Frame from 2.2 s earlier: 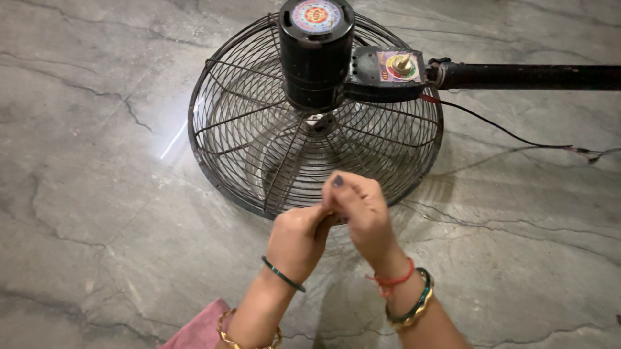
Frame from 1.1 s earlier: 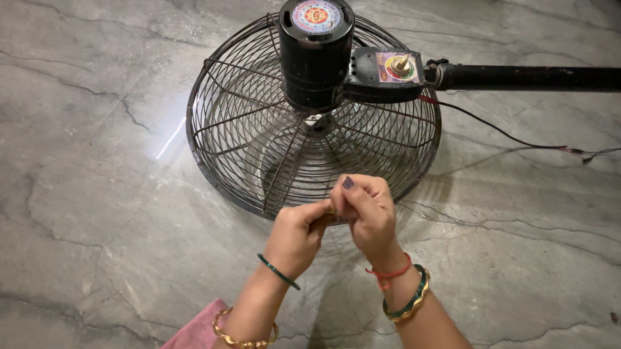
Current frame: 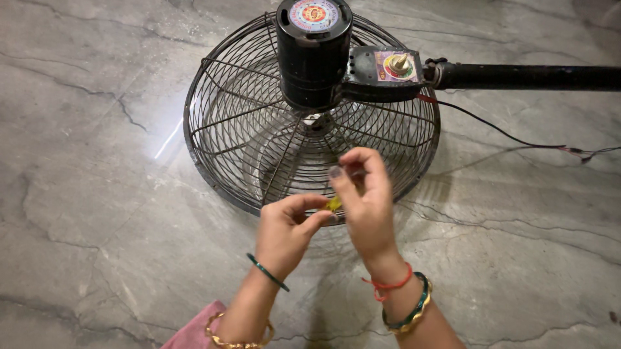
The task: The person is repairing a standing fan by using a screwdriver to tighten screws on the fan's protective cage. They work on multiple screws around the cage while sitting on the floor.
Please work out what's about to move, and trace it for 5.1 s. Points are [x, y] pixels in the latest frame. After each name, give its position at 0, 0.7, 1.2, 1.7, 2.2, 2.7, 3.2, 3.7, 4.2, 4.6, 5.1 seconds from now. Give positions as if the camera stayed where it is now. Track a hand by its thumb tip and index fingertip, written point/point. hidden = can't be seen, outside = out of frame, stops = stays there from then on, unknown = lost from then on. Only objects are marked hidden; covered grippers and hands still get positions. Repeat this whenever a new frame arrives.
small yellow screwdriver: [338, 201] [350, 211] [340, 215] [339, 219] [336, 222] [336, 222] [330, 228] [339, 223] [347, 219] stops
left hand: [329, 213]/[327, 203] [289, 193]/[292, 198] [286, 193]/[289, 199] [287, 194]/[290, 200] [287, 196]/[290, 201] [288, 197]/[292, 203] [309, 209]/[315, 198] [328, 229]/[336, 216] [319, 221]/[317, 209] [303, 212]/[297, 213] [300, 214]/[295, 214]
right hand: [338, 169]/[342, 164] [389, 165]/[377, 195] [366, 175]/[364, 205] [355, 184]/[359, 215] [357, 188]/[357, 214] [359, 188]/[358, 214] [338, 192]/[346, 216] [319, 194]/[329, 216] [316, 192]/[311, 208] [401, 161]/[385, 190] [398, 166]/[387, 202]

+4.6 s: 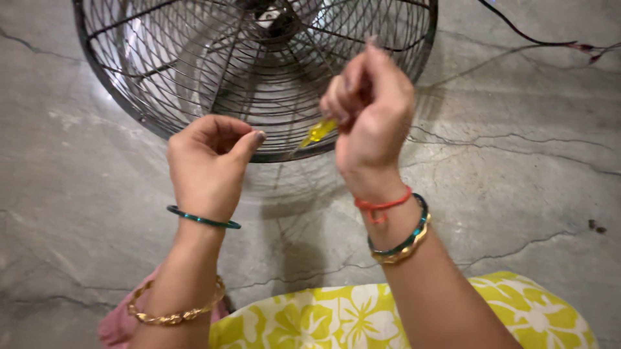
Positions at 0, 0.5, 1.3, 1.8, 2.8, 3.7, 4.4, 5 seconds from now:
small yellow screwdriver: [322, 129] [318, 133] [302, 139] hidden hidden hidden hidden hidden
left hand: [260, 133]/[252, 135] [257, 136]/[250, 137] [256, 135]/[250, 136] [292, 156]/[299, 144] [295, 152]/[300, 141] [299, 152]/[305, 142] [301, 150]/[307, 139] [300, 151]/[305, 146]
right hand: [384, 45]/[362, 90] [379, 53]/[364, 106] [349, 77]/[349, 133] [307, 119]/[322, 162] [308, 101]/[314, 151] [310, 100]/[321, 150] [311, 104]/[326, 151] [313, 103]/[327, 152]

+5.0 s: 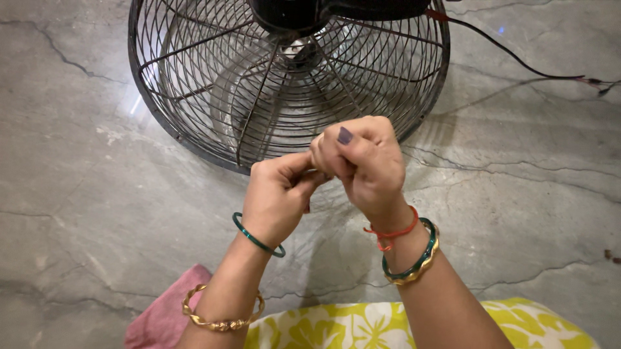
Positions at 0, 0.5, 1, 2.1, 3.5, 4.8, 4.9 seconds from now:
left hand: [325, 173]/[330, 168] [325, 172]/[330, 166] [328, 172]/[332, 164] [325, 173]/[331, 163] [306, 197]/[303, 209] [318, 180]/[311, 192] [323, 175]/[313, 167]
right hand: [346, 132]/[355, 175] [349, 135]/[353, 174] [351, 134]/[356, 174] [348, 135]/[354, 175] [338, 162]/[350, 174] [367, 178]/[334, 162] [363, 181]/[334, 167]

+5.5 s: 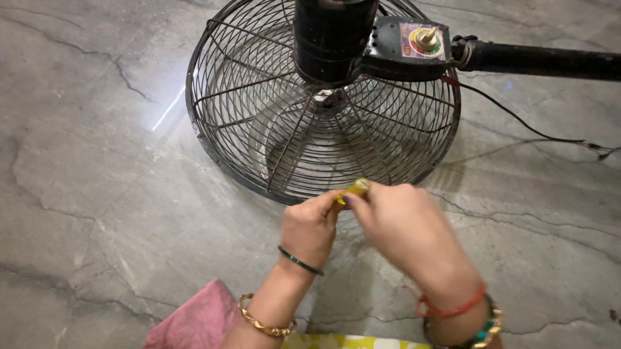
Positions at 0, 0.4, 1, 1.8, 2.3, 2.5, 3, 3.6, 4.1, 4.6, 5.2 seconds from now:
small yellow screwdriver: [353, 191] [348, 202] [364, 184] [348, 195] [353, 185] [355, 181] [344, 200] hidden hidden hidden [353, 190]
left hand: [341, 201]/[343, 193] [347, 203]/[348, 202] [356, 200]/[352, 201] [352, 198]/[349, 192] [342, 199]/[348, 187] [336, 196]/[339, 189] [336, 196]/[338, 181] [333, 200]/[338, 188] [335, 201]/[339, 189] [336, 199]/[330, 194] [336, 201]/[335, 188]
right hand: [347, 196]/[367, 202] [342, 184]/[362, 189] [352, 181]/[376, 185] [352, 182]/[378, 189] [351, 187]/[361, 185] [342, 186]/[367, 184] [351, 188]/[355, 185] [351, 188]/[353, 181] [340, 186]/[351, 189] [338, 187]/[365, 191] [340, 193]/[368, 190]

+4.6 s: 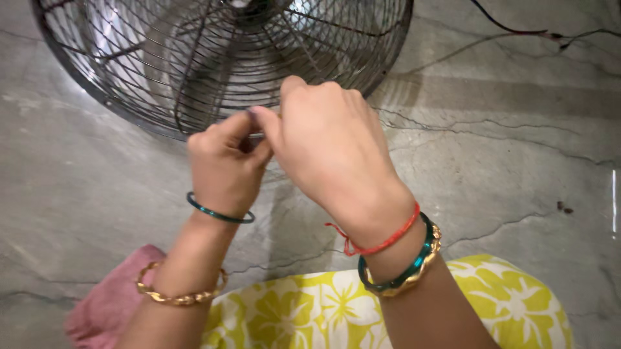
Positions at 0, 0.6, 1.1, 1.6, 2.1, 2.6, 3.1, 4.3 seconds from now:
small yellow screwdriver: hidden [285, 116] [275, 125] [280, 124] [285, 122] [260, 133] [271, 139] [288, 123]
left hand: [271, 133]/[263, 128] [270, 135]/[266, 119] [270, 140]/[280, 115] [273, 141]/[268, 122] [272, 144]/[274, 120] [275, 139]/[275, 123] [285, 141]/[289, 123] [281, 138]/[279, 112]
right hand: [265, 115]/[301, 116] [269, 122]/[304, 114] [291, 128]/[281, 123] [271, 121]/[285, 114] [265, 121]/[289, 102] [277, 126]/[273, 119] [285, 124]/[288, 123] [268, 129]/[283, 112]

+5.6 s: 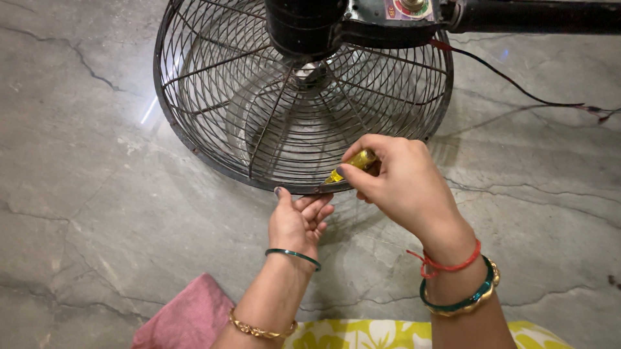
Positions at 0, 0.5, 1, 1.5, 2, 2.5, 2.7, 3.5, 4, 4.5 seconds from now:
small yellow screwdriver: [351, 166] [350, 172] [336, 176] [329, 180] [335, 173] [318, 170] [327, 173] [332, 172] [332, 178] [343, 177]
right hand: [343, 167]/[347, 163] [345, 177]/[346, 165] [315, 180]/[329, 174] [334, 174]/[338, 169] [340, 172]/[336, 163] [316, 171]/[323, 162] [329, 176]/[325, 154] [330, 166]/[332, 148] [334, 156]/[349, 144] [341, 177]/[339, 167]

